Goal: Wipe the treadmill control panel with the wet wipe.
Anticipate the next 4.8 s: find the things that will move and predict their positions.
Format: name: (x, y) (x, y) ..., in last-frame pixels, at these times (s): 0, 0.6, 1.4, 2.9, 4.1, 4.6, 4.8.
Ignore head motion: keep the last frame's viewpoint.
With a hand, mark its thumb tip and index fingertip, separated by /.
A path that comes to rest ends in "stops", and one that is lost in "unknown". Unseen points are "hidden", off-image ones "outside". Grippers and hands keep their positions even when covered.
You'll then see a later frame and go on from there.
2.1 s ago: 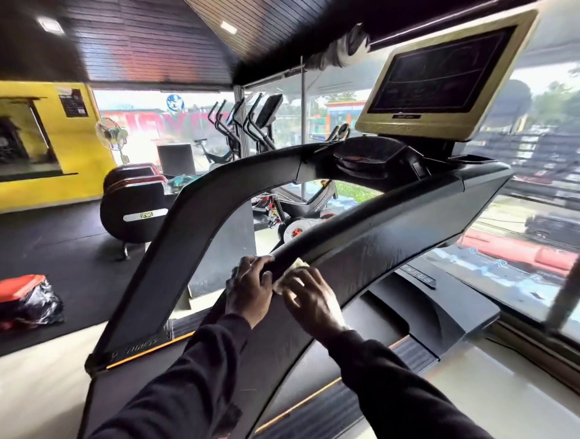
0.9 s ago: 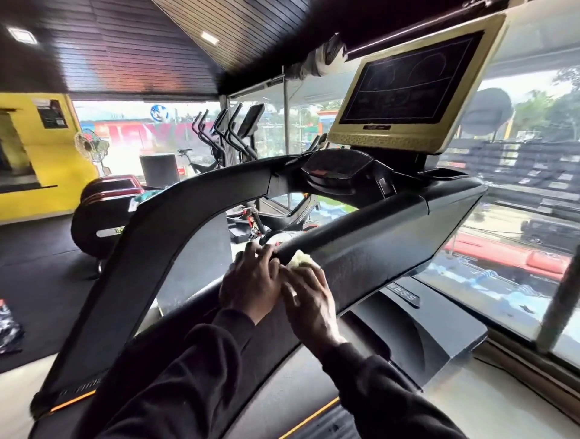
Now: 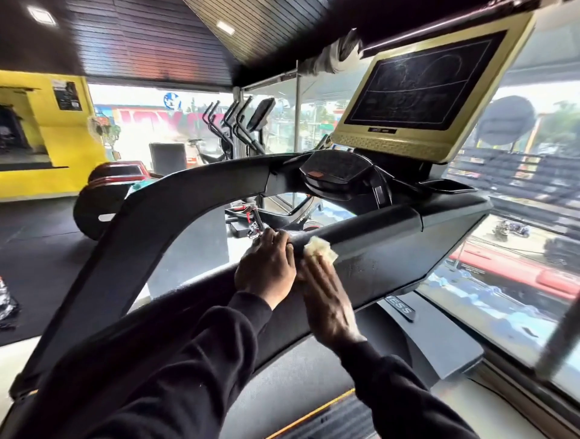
crumpled white wet wipe: (319, 251) (363, 235) (408, 221) (462, 208) (441, 204) (455, 202) (436, 205)
left hand: (286, 246)/(284, 250) (309, 237)/(304, 239) (380, 216)/(360, 221) (424, 201)/(404, 208) (421, 201)/(407, 209) stops
right hand: (308, 284)/(307, 258) (332, 253)/(346, 237) (385, 243)/(389, 224) (446, 231)/(445, 214) (440, 224)/(431, 206) (448, 219)/(440, 200) (438, 227)/(430, 207)

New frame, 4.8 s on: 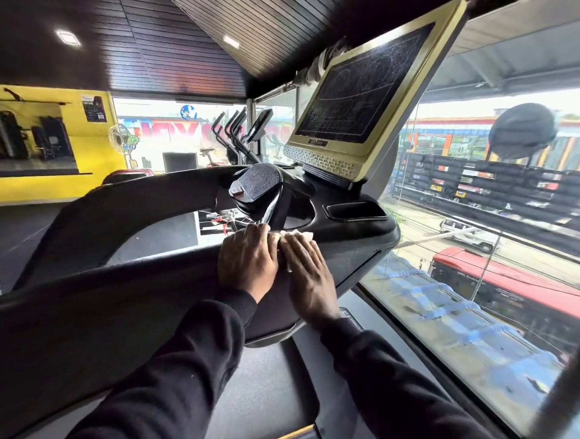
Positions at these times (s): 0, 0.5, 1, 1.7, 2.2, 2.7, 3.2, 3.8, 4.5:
crumpled white wet wipe: (297, 237) (321, 237) (364, 237) (386, 229) (390, 226) (392, 218) (385, 208) (384, 206) (390, 206)
left hand: (270, 234)/(264, 238) (286, 233)/(272, 232) (337, 226)/(316, 229) (375, 226)/(355, 219) (382, 223)/(366, 217) (389, 218)/(369, 220) (392, 215)/(369, 213) (386, 211)/(368, 208) (397, 216)/(382, 207)
right hand: (297, 265)/(289, 239) (314, 263)/(310, 235) (358, 258)/(350, 235) (392, 235)/(380, 221) (399, 239)/(383, 224) (398, 231)/(386, 215) (394, 214)/(379, 203) (391, 211)/(377, 202) (396, 218)/(380, 206)

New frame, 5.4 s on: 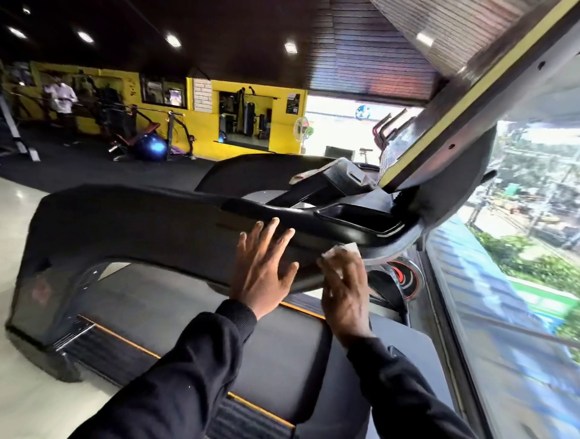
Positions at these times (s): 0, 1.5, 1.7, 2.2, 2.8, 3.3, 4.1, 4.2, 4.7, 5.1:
crumpled white wet wipe: (340, 254) (260, 293) (263, 291) (263, 281) (293, 262) (267, 259) (253, 246) (265, 245) (244, 257) (246, 273)
left hand: (294, 262)/(289, 230) (255, 256)/(266, 216) (248, 247)/(256, 209) (243, 254)/(251, 211) (250, 247)/(258, 208) (246, 246)/(256, 206) (229, 245)/(238, 203) (229, 244)/(238, 203) (220, 245)/(224, 200) (217, 250)/(223, 200)
right hand: (335, 268)/(324, 254) (263, 294)/(260, 291) (251, 293)/(244, 291) (257, 285)/(252, 280) (282, 264)/(294, 255) (264, 266)/(275, 253) (249, 254)/(252, 246) (257, 251)/(259, 245) (245, 265)/(242, 258) (247, 280)/(240, 275)

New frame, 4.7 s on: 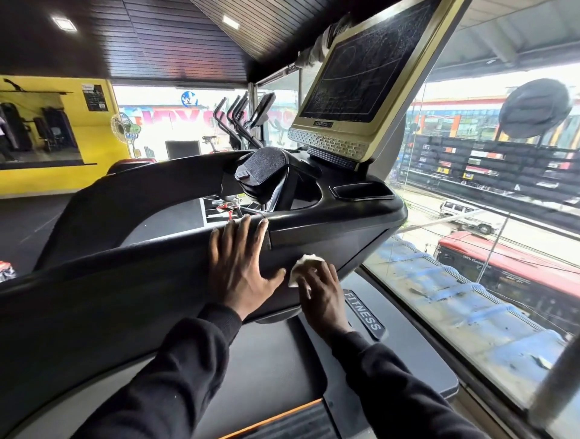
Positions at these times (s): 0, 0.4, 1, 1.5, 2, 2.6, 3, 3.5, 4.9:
crumpled white wet wipe: (304, 269) (310, 283) (278, 290) (300, 255) (275, 264) (292, 279) (253, 300) (230, 277) (244, 311)
left hand: (279, 270)/(260, 221) (275, 277)/(259, 222) (264, 282)/(254, 225) (250, 282)/(236, 228) (241, 287)/(227, 231) (237, 298)/(224, 233) (237, 297)/(224, 234) (198, 305)/(179, 242) (203, 307)/(179, 245)
right hand: (310, 276)/(303, 271) (315, 289)/(305, 288) (289, 298)/(278, 294) (297, 264)/(296, 254) (267, 277)/(260, 266) (285, 290)/(280, 277) (262, 302)/(253, 291) (233, 286)/(225, 267) (241, 317)/(237, 309)

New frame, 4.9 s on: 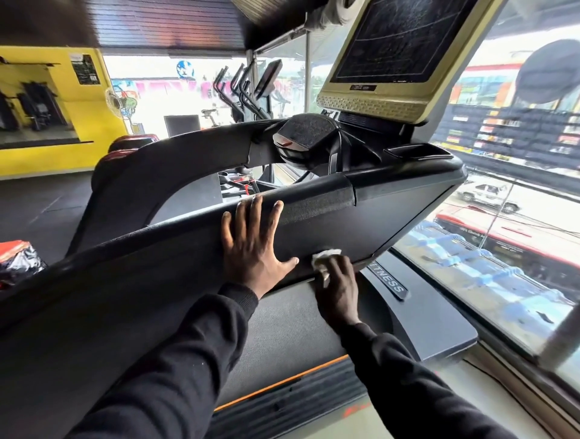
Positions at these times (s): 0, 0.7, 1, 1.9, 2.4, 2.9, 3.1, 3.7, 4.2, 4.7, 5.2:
crumpled white wet wipe: (325, 262) (321, 234) (331, 222) (313, 261) (279, 257) (293, 242) (277, 267) (254, 287) (246, 251) (231, 267) (249, 289)
left hand: (292, 259)/(272, 201) (291, 260)/(273, 201) (289, 264)/(272, 201) (261, 276)/(238, 210) (260, 276)/(238, 209) (249, 278)/(221, 213) (240, 284)/(210, 216) (241, 283)/(211, 218) (215, 294)/(181, 226) (210, 300)/(180, 227) (210, 296)/(180, 228)
right hand: (323, 268)/(319, 260) (319, 245)/(313, 234) (327, 229)/(326, 218) (309, 269)/(305, 258) (278, 261)/(272, 254) (283, 252)/(279, 244) (282, 270)/(275, 260) (257, 284)/(251, 278) (243, 261)/(242, 247) (238, 268)/(235, 256) (249, 296)/(241, 288)

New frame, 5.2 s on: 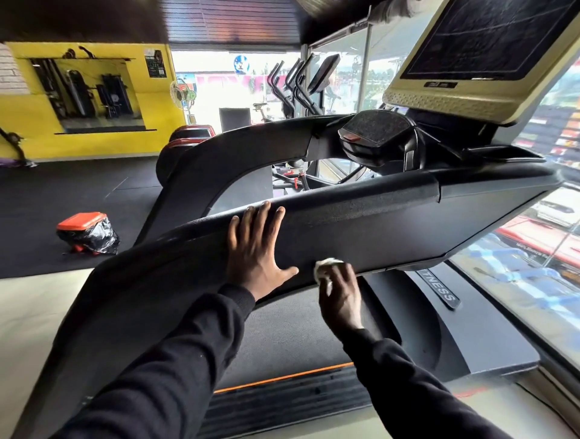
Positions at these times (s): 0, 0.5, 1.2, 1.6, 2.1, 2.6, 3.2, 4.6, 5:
crumpled white wet wipe: (327, 270) (328, 260) (282, 255) (293, 243) (290, 276) (296, 267) (271, 249) (259, 271) (254, 252)
left hand: (295, 272)/(276, 208) (281, 271)/(270, 210) (241, 276)/(234, 222) (248, 270)/(234, 218) (246, 272)/(232, 221) (240, 273)/(231, 223) (226, 273)/(215, 225) (218, 280)/(208, 229) (215, 278)/(206, 229)
right hand: (326, 276)/(320, 269) (318, 271)/(315, 258) (281, 260)/(284, 249) (289, 251)/(289, 243) (290, 281)/(289, 274) (289, 275)/(288, 270) (266, 257)/(265, 251) (254, 279)/(254, 272) (247, 261)/(247, 255)

